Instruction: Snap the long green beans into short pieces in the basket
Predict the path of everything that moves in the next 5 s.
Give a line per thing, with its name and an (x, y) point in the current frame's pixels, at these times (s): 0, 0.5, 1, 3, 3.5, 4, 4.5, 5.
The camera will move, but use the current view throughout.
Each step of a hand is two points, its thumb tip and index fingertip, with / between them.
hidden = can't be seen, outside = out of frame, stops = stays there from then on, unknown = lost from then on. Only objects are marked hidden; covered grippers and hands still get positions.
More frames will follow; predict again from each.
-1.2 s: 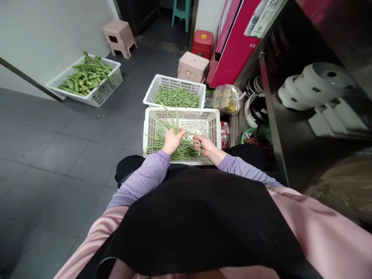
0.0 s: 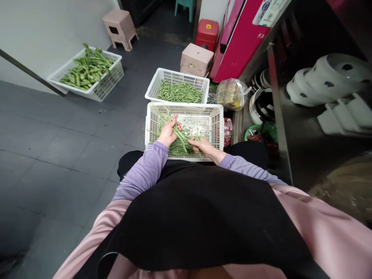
bunch of long green beans: (180, 135) (181, 131) (190, 134) (188, 134) (194, 134) (196, 130) (199, 136) (193, 130)
left hand: (177, 118)/(178, 114) (186, 123)/(185, 124) (192, 125)/(191, 129) (185, 132)/(185, 136) (199, 140)/(188, 143) (195, 133)/(193, 138) (199, 148)/(195, 151) (192, 125)/(189, 133)
right hand: (186, 142)/(190, 143) (188, 146)/(195, 146) (192, 135)/(196, 140) (187, 130)/(190, 136) unknown

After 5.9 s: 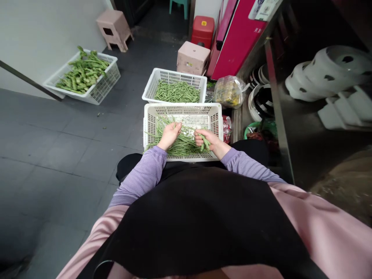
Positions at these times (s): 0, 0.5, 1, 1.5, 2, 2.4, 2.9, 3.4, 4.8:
bunch of long green beans: (187, 129) (191, 138) (176, 128) (177, 133) (196, 144) (193, 149) (189, 139) (195, 139) hidden
left hand: (185, 121)/(180, 132) (191, 134)/(187, 141) (184, 127)/(179, 128) (171, 115)/(172, 122) (196, 151)/(194, 155) (194, 143)/(191, 146) (185, 131)/(181, 137) (196, 139)/(194, 143) (189, 139)/(188, 136)
right hand: (192, 130)/(198, 134) (190, 132)/(190, 136) unknown

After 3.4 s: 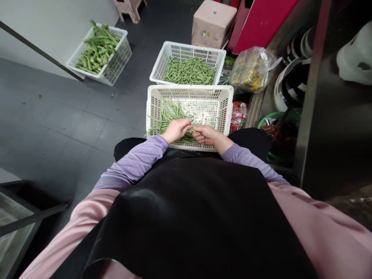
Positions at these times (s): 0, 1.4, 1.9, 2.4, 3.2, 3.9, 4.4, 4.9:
bunch of long green beans: hidden (188, 122) (190, 125) (173, 115) (175, 116) (168, 112) (167, 114) (199, 134)
left hand: (192, 128)/(190, 131) (185, 127)/(184, 123) (191, 112)/(193, 121) unknown
right hand: (189, 129)/(191, 133) (186, 133)/(189, 130) (186, 130)/(189, 131) (189, 130)/(192, 133) (190, 122)/(195, 130) (196, 116)/(196, 123) (192, 121)/(199, 128) unknown

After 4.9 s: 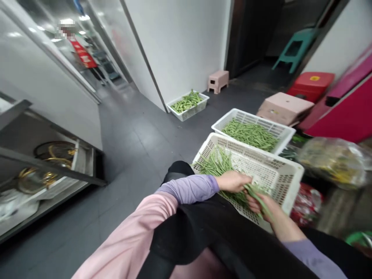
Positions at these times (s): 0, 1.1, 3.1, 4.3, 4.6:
bunch of long green beans: (251, 191) (233, 163) (233, 162) (238, 173) (240, 174)
left hand: (247, 187)/(246, 187) (239, 151)/(235, 155) unknown

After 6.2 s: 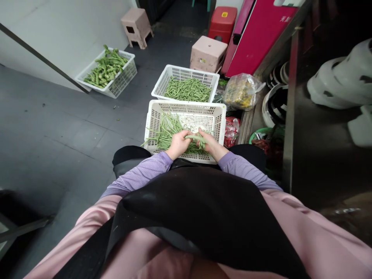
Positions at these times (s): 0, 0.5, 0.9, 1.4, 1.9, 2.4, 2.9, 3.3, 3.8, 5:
bunch of long green beans: (192, 137) (187, 135) (181, 134) (190, 129) (193, 132) (183, 132) (192, 138) (192, 138) (199, 143) hidden
left hand: (193, 136)/(191, 140) (189, 133)/(187, 137) (181, 122)/(177, 133) (187, 123)/(190, 131) (190, 142)/(187, 145) (182, 120)/(176, 124) (191, 128)/(186, 133) (195, 132)/(189, 136) (198, 143)/(197, 146) unknown
right hand: (195, 128)/(196, 135) (187, 136)/(189, 139) (192, 135)/(193, 134) (187, 136)/(192, 138) (188, 134)/(194, 136) (186, 146)/(189, 147) (195, 129)/(198, 132) (189, 136)/(190, 139) (189, 134)/(192, 137) (179, 122)/(183, 122)

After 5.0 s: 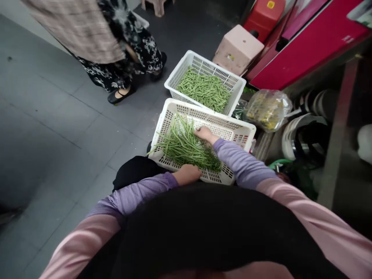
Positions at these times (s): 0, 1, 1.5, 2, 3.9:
bunch of long green beans: (192, 136) (223, 122) (216, 144) (209, 149) (185, 126)
right hand: (195, 129)/(199, 129) (216, 126)/(217, 121) (211, 137)/(213, 138) (207, 149)/(205, 142) unknown

